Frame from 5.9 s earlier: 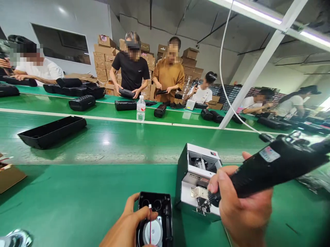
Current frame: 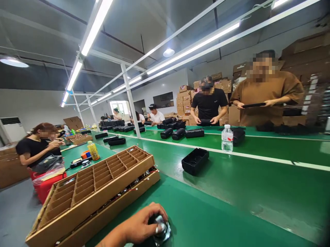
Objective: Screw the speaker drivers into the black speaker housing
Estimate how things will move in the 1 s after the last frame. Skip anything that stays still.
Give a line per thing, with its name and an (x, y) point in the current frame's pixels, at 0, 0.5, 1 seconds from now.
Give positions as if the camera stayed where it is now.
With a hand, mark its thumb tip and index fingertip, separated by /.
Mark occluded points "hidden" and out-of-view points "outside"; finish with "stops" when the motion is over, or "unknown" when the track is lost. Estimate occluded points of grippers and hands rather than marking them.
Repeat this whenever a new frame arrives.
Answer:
round silver speaker driver: (160, 230) (165, 223) outside
left hand: (164, 237)/(167, 224) (169, 230)/(169, 217) outside

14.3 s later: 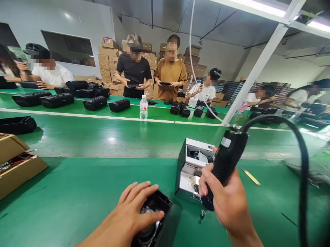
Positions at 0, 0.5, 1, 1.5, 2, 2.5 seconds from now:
black electric screwdriver: (224, 165) (225, 186) (211, 185) (207, 194) (208, 189) (206, 191)
black speaker housing: (150, 220) (154, 226) (152, 230) (152, 231) (152, 229) (154, 226)
round silver speaker driver: (147, 221) (150, 232) stops
left hand: (155, 234)/(165, 223) outside/(161, 216) outside/(158, 216) outside/(159, 218) outside/(157, 220) outside/(154, 222)
right hand: (206, 169)/(215, 157) (188, 185)/(213, 160) (179, 187)/(195, 167) (171, 196)/(183, 180) (177, 192)/(191, 171) (219, 196)/(198, 168)

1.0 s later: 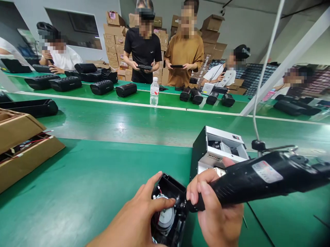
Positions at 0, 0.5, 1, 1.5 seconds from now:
black electric screwdriver: (250, 181) (243, 190) (243, 185) (250, 189)
left hand: outside/(173, 201) outside/(174, 203) (157, 238)/(172, 204) (159, 236)/(169, 206)
right hand: (204, 178)/(224, 158) (193, 187)/(208, 171) (200, 184)/(219, 162) (273, 198)/(237, 159)

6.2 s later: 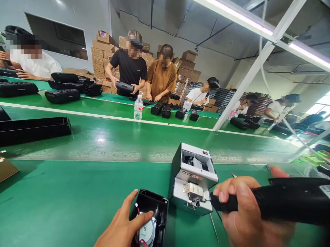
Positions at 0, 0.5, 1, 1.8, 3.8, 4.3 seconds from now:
black electric screwdriver: (278, 202) (242, 191) (212, 176) (208, 185) hidden hidden
black speaker housing: hidden (151, 228) (149, 230) (148, 233) (149, 239) (148, 242)
right hand: (235, 180)/(272, 163) (209, 182)/(222, 162) (185, 175)/(197, 162) (176, 188)/(187, 175) unknown

